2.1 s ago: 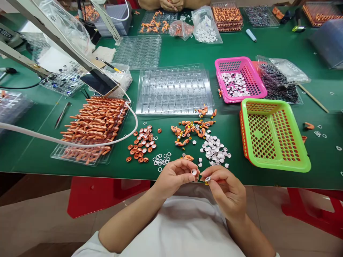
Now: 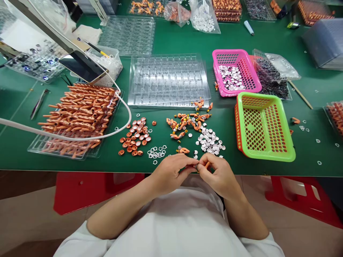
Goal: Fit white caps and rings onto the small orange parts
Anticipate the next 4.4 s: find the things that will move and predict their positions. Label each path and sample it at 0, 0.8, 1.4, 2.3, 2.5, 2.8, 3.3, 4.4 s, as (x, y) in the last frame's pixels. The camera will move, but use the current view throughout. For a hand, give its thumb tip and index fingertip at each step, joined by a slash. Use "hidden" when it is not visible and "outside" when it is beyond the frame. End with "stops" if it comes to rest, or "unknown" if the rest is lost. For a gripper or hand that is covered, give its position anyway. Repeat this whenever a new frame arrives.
left hand: (194, 168)/(199, 164) (195, 172)/(200, 170) (191, 174)/(198, 172) (195, 164)/(194, 161) (195, 166)/(194, 162) (196, 167)/(195, 163) (197, 165)/(200, 163) (193, 164)/(193, 163)
right hand: (200, 166)/(201, 171) (198, 171)/(200, 175) (197, 172)/(197, 175) (196, 167)/(196, 164) (197, 167)/(196, 164) (198, 167)/(197, 165) (199, 165)/(200, 165) (203, 171)/(200, 156)

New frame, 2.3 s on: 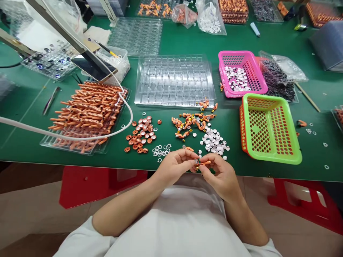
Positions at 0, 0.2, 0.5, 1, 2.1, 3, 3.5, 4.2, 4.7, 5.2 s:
small orange jointed part with yellow and grey ends: (203, 163) (202, 164) (203, 164) (207, 163) (203, 164) (207, 165) (200, 173) (200, 179) (201, 164) (201, 164)
tapered orange part with white socket: (193, 168) (194, 169) (194, 169) hidden (195, 166) (200, 172) (197, 165) (198, 172) (198, 166) (199, 163)
left hand: (199, 163)/(199, 160) (200, 165)/(199, 161) (201, 166)/(200, 162) (202, 164)/(204, 162) (198, 162)/(198, 162) (202, 167)/(203, 167) (202, 171)/(203, 168) (202, 177)/(205, 176) (201, 170)/(202, 168) (198, 167)/(201, 164)
right hand: (201, 166)/(200, 163) (201, 166)/(201, 163) (202, 166)/(202, 164) (203, 164)/(205, 164) (207, 170)/(205, 155) (210, 165)/(206, 160) (203, 167)/(204, 163) (206, 169)/(200, 158) (205, 165)/(201, 160) (205, 166)/(202, 162)

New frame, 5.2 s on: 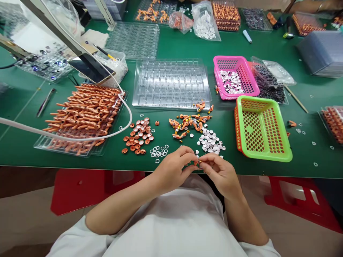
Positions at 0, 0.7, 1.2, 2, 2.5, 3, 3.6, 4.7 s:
tapered orange part with white socket: (196, 163) (200, 155) (200, 157) (201, 157) (200, 160) (196, 160) hidden hidden
left hand: (195, 166)/(199, 163) (199, 162)/(201, 156) (199, 160)/(200, 156) (200, 162)/(202, 155) (200, 165)/(204, 160) (197, 162)/(200, 159) (194, 165)/(199, 162) (192, 163)/(198, 160)

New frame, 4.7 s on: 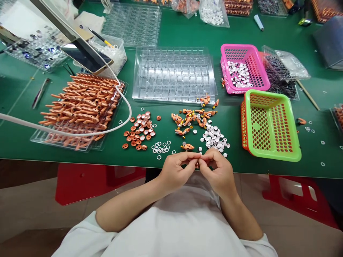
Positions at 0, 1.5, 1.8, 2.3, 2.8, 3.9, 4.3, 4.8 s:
small orange jointed part with yellow and grey ends: (197, 165) (201, 157) (201, 157) (201, 157) (200, 158) (203, 168) (205, 172) (204, 172)
tapered orange part with white socket: hidden (203, 150) (204, 150) (204, 151) (203, 153) (202, 161) (206, 165) (206, 165)
left hand: (196, 161)/(202, 157) (199, 153)/(203, 150) (200, 153)/(203, 149) (200, 154)/(203, 151) (199, 156)/(202, 152) (200, 162)/(202, 159) (201, 167)/(206, 165) (201, 167)/(208, 167)
right hand: (201, 161)/(201, 163) (202, 164)/(202, 157) (202, 163)/(202, 157) (202, 161)/(204, 160) (203, 161)/(202, 157) (206, 165)/(203, 161) (209, 168)/(206, 163) (209, 168)/(206, 163)

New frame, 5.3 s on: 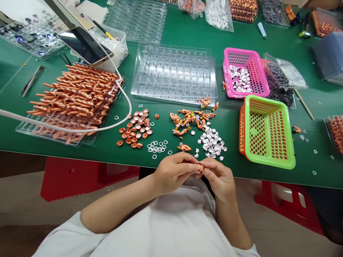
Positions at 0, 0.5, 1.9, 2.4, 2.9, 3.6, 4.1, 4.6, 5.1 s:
tapered orange part with white socket: (201, 168) (200, 167) (197, 164) (198, 165) (196, 162) (199, 163) (201, 164) stops
left hand: (195, 169)/(203, 170) (194, 169)/(202, 168) (191, 167)/(199, 165) (191, 170)/(201, 167) (189, 168)/(200, 164) (189, 164)/(198, 161) (196, 167)/(203, 166) (192, 168)/(203, 168) (197, 167)/(199, 164)
right hand: (204, 170)/(201, 165) (203, 170)/(200, 164) (198, 170)/(197, 165) (198, 171)/(197, 168) (197, 169)/(195, 167) (196, 166)/(193, 163) (202, 170)/(200, 163) stops

